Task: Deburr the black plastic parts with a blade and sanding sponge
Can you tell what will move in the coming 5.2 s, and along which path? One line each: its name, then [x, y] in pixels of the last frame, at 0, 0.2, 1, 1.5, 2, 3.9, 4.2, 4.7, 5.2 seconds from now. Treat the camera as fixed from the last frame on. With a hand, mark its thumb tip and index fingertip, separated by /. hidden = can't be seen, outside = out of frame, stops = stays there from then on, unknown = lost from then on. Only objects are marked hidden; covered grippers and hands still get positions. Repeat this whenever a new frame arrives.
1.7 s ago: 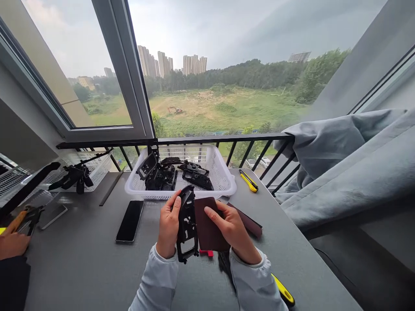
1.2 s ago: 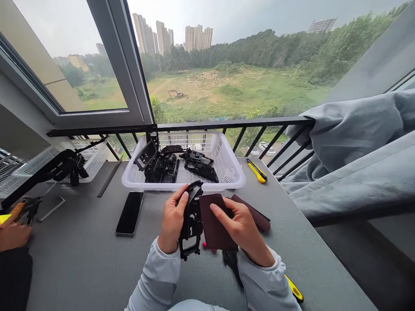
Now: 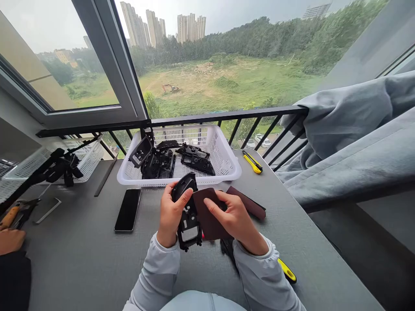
black plastic frame part: [188, 213] [186, 211] [192, 211] [201, 206] [186, 207] [192, 213] [192, 219] [190, 220] [190, 216]
flat maroon sandpaper sheet: [210, 213] [224, 207] [189, 235] stops
small black cloth: [226, 246] [226, 246] [226, 246] [226, 246] [227, 239] [199, 215] [190, 207] [191, 221] [189, 217]
left hand: [190, 189]/[180, 182] [191, 191]/[176, 179] [174, 184]/[178, 178] [192, 186]/[197, 182] [171, 179]/[184, 181] [185, 185]/[197, 187] [186, 184]/[197, 190] [188, 189]/[202, 196] [181, 185]/[195, 189]
right hand: [207, 197]/[205, 204] [219, 190]/[216, 196] [208, 227]/[203, 225] [199, 225]/[196, 224] [232, 233]/[218, 219] [207, 207]/[194, 202] [195, 200]/[181, 194] [202, 210]/[186, 205] [196, 210]/[181, 203]

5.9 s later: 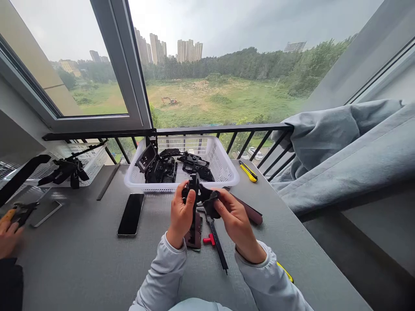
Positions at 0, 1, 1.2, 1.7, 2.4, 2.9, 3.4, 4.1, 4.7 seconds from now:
black plastic frame part: [193, 207] [201, 197] [200, 198] [205, 203] [205, 207] [201, 193] [198, 205] [193, 206] [195, 208]
small black cloth: [211, 204] [216, 197] [218, 195] [221, 194] [217, 197] [226, 187] [209, 196] [200, 227] [222, 195]
left hand: [192, 190]/[191, 182] [210, 210]/[200, 199] [209, 212]/[199, 202] [209, 217]/[203, 207] [213, 220]/[204, 211] [212, 208]/[202, 191] [210, 203]/[204, 195] [191, 186]/[190, 195] [185, 185]/[194, 190]
right hand: [210, 198]/[205, 194] [218, 193]/[212, 188] [216, 189]/[210, 186] [217, 192]/[210, 187] [216, 194]/[207, 192] [230, 184]/[225, 177] [213, 195]/[201, 189] [203, 223]/[189, 226] [228, 193]/[222, 189]

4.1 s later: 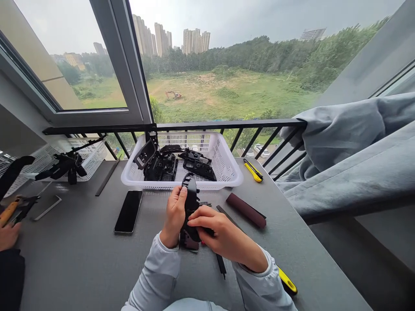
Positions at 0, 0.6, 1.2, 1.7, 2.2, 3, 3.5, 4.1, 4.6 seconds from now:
black plastic frame part: [190, 207] [193, 210] [195, 211] [199, 204] [194, 211] [187, 206] [187, 206] [183, 208] [174, 203]
small black cloth: [197, 230] [222, 197] [213, 211] [218, 203] [221, 202] [202, 228] [204, 221] [196, 238] [201, 229]
left hand: [188, 186]/[188, 195] [182, 185]/[193, 190] [187, 185]/[193, 192] [192, 194]/[196, 202] [185, 186]/[194, 193] [174, 181]/[181, 192] [173, 181]/[177, 191] [166, 184]/[174, 186] [155, 187]/[159, 187]
right hand: [200, 225]/[185, 229] [229, 196]/[222, 191] [215, 205]/[209, 202] [218, 198]/[212, 193] [224, 195]/[222, 194] [203, 221]/[198, 224] [206, 214]/[200, 217] [196, 234]/[188, 237] [200, 226]/[190, 229]

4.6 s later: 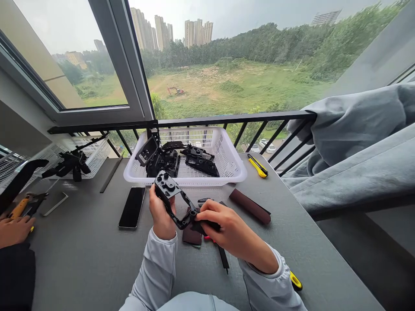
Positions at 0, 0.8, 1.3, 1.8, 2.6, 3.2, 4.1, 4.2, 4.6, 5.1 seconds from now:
black plastic frame part: [176, 199] [181, 199] [186, 201] [188, 208] [179, 247] [183, 252] [182, 255] [181, 255] [181, 255] [181, 244]
small black cloth: [203, 225] [207, 227] [211, 214] [221, 211] [229, 220] stops
black caliper: [222, 255] [222, 255] [222, 255] [222, 255] [216, 249] [214, 285] [220, 279] [220, 283] [219, 289] [221, 294]
left hand: [156, 183]/[161, 183] [165, 179]/[170, 184] [169, 179]/[176, 188] [169, 183]/[179, 185] [181, 222]/[182, 231] [186, 227]/[195, 232] [187, 228]/[195, 236] [185, 227]/[194, 235] [185, 226]/[194, 235] [179, 221]/[186, 225]
right hand: [202, 222]/[192, 224] [204, 223]/[199, 226] [213, 208]/[206, 208] [224, 204]/[216, 200] [219, 223]/[215, 212] [208, 230]/[203, 215] [208, 235]/[203, 222] [207, 236]/[202, 222] [206, 239]/[201, 220] [209, 236]/[205, 222]

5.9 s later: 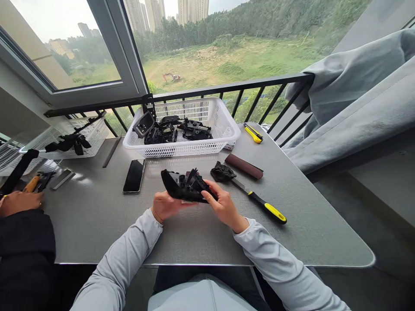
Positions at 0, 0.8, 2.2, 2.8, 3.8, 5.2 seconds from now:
black plastic frame part: [182, 187] [189, 186] [175, 183] [167, 188] [168, 198] [193, 195]
black caliper: [204, 186] [212, 181] [214, 179] [203, 188] [205, 186] [208, 184]
left hand: [178, 197]/[186, 186] [186, 196]/[188, 185] [180, 187]/[182, 184] [188, 190]/[189, 188] [191, 197]/[190, 194] [189, 192]/[191, 181]
right hand: [202, 191]/[198, 181] [209, 188]/[209, 176] [211, 183]/[211, 175] [200, 192]/[198, 185] [204, 187]/[200, 180] [205, 189]/[205, 180]

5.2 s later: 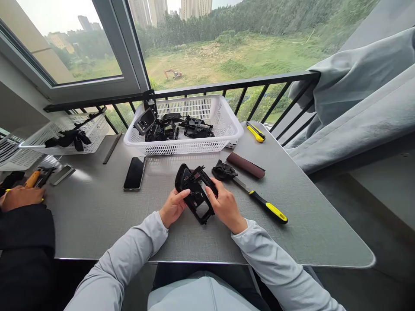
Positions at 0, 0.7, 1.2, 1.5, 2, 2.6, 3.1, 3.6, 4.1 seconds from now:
black plastic frame part: [194, 194] [189, 195] [182, 194] [185, 197] [188, 204] [186, 204] [191, 206] [256, 232] outside
black caliper: [209, 182] [210, 181] [212, 198] stops
small red T-shaped tool: hidden hidden [218, 186] [218, 186] [205, 192] [196, 193] [210, 189] [223, 185] [223, 185]
left hand: [190, 190]/[192, 179] [184, 185]/[187, 181] [176, 180]/[179, 181] [181, 181]/[183, 183] [189, 188]/[191, 186] [192, 189]/[189, 187] [202, 190]/[193, 184] [276, 236]/[269, 218] outside
right hand: [206, 187]/[206, 179] [207, 185]/[206, 176] [213, 186]/[212, 181] [217, 189]/[215, 183] [201, 194]/[198, 192] [196, 195]/[192, 193] [209, 181]/[209, 173] [268, 222]/[261, 202] outside

